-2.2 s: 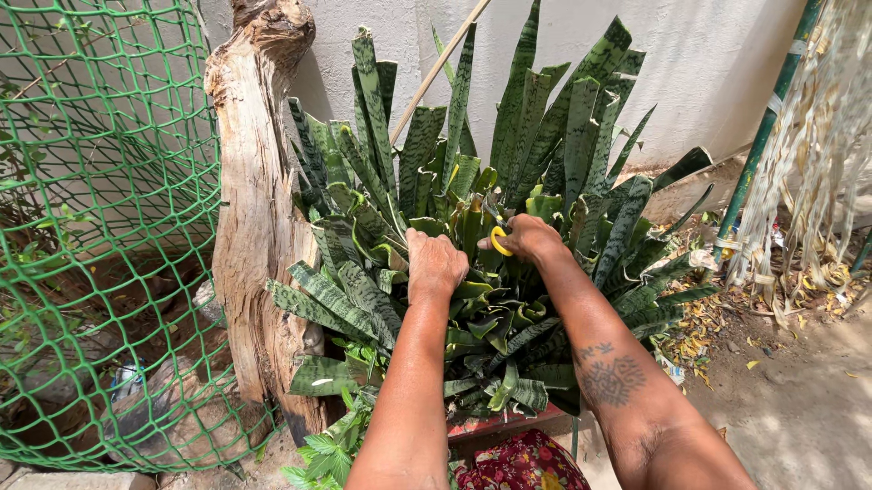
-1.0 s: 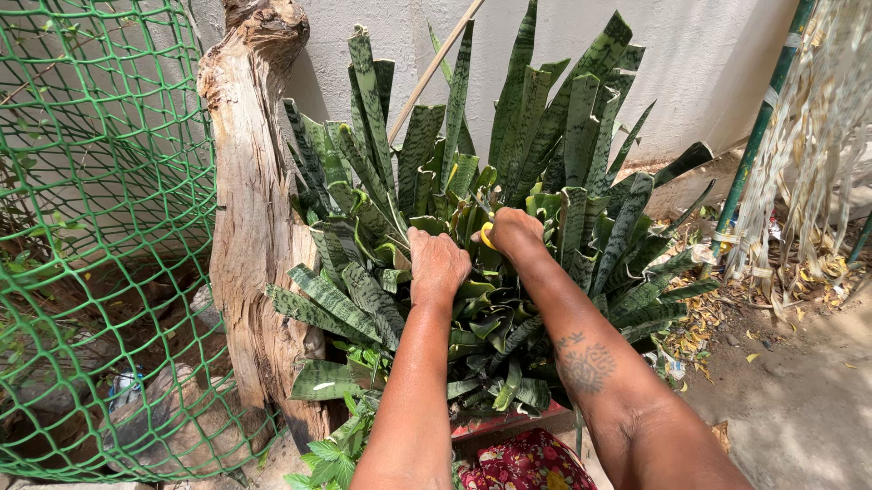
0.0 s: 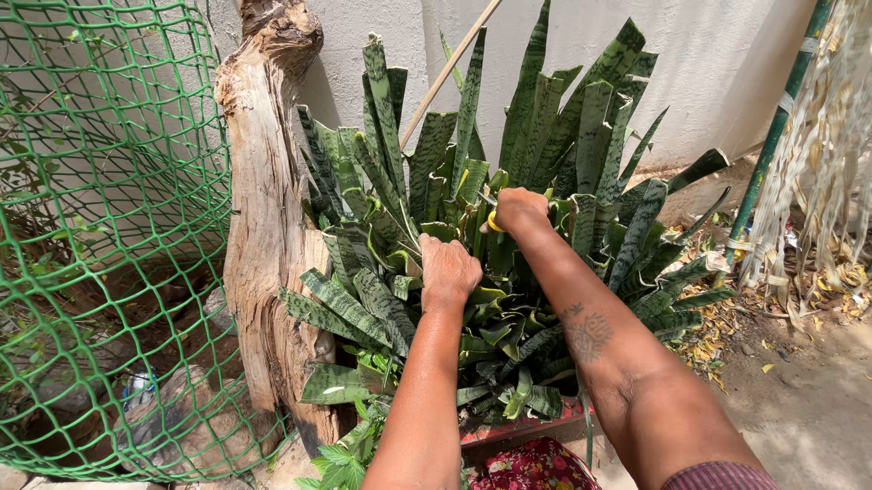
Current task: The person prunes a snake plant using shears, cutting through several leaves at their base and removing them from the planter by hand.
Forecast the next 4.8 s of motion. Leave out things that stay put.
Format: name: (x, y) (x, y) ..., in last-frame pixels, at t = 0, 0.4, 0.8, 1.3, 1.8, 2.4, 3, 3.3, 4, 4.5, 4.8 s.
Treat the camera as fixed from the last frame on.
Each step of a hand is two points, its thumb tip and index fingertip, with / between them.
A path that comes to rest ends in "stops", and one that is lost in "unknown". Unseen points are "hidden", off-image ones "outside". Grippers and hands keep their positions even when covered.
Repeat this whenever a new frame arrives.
yellow-handled scissors: (493, 214) (494, 210) (506, 212) (509, 224) (499, 230) (492, 239) (488, 235) (480, 231) (490, 229) (486, 231) (480, 227)
right hand: (480, 229)/(508, 214) (477, 228)/(509, 213) (490, 223)/(510, 224) (493, 240)/(521, 229) (491, 251)/(514, 237) (471, 250)/(506, 261) (467, 244)/(501, 255) (474, 239)/(497, 245) (478, 249)/(494, 228) (471, 246)/(496, 244) (471, 236)/(491, 231)

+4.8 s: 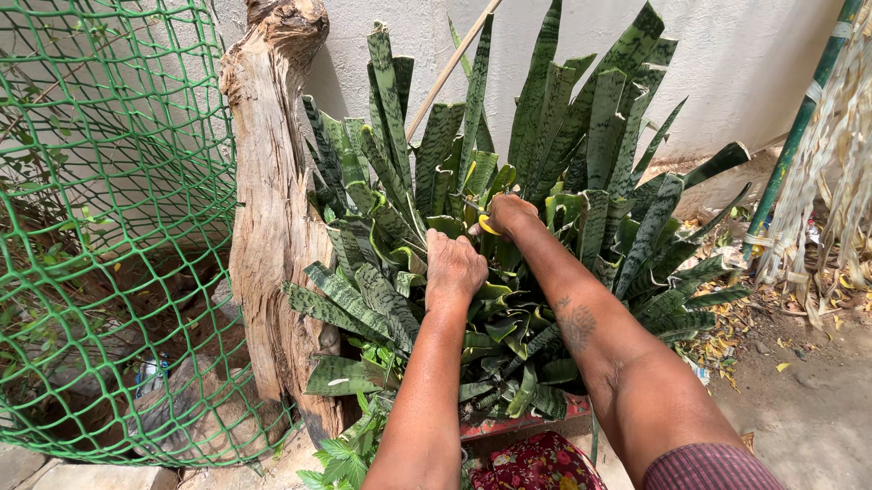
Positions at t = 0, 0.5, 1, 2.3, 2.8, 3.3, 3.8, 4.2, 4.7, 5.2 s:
yellow-handled scissors: (485, 219) (495, 226) (485, 225) (523, 221) (523, 219) (519, 222) (516, 221) (514, 222) (525, 224) (525, 226)
left hand: (475, 253)/(459, 260) (468, 254)/(454, 263) (471, 249)/(467, 233) (474, 254)/(459, 263) (474, 251)/(457, 258) (473, 250)/(454, 259) (473, 250)/(454, 258) (471, 249)/(452, 257) (473, 245)/(452, 253) (492, 216)/(471, 213)
right hand: (476, 228)/(496, 223) (479, 241)/(505, 235) (465, 235)/(494, 238) (508, 237)/(540, 232) (501, 223)/(529, 232) (503, 235)/(519, 222) (496, 230)/(514, 228) (495, 230)/(518, 225) (521, 239)/(529, 208) (510, 238)/(527, 235)

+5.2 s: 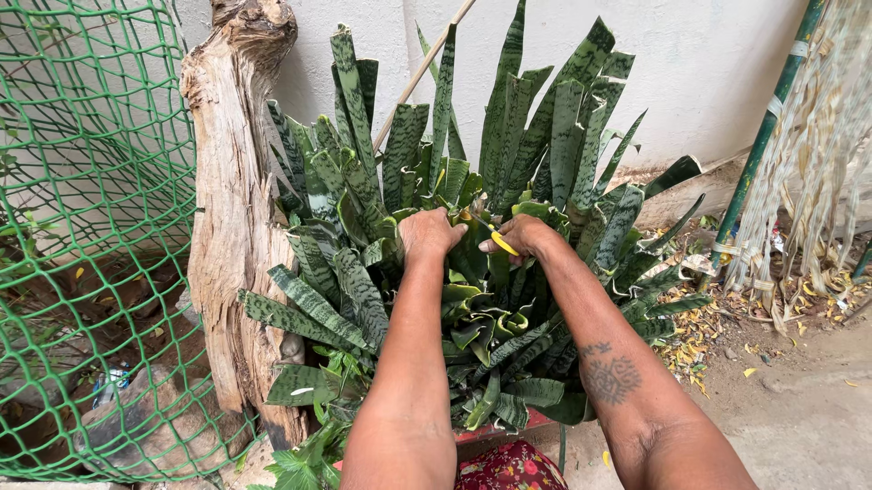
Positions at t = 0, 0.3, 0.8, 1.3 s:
left hand: (463, 228)/(443, 225) (442, 217)/(444, 220) (439, 215)/(441, 219) (431, 210)/(436, 213)

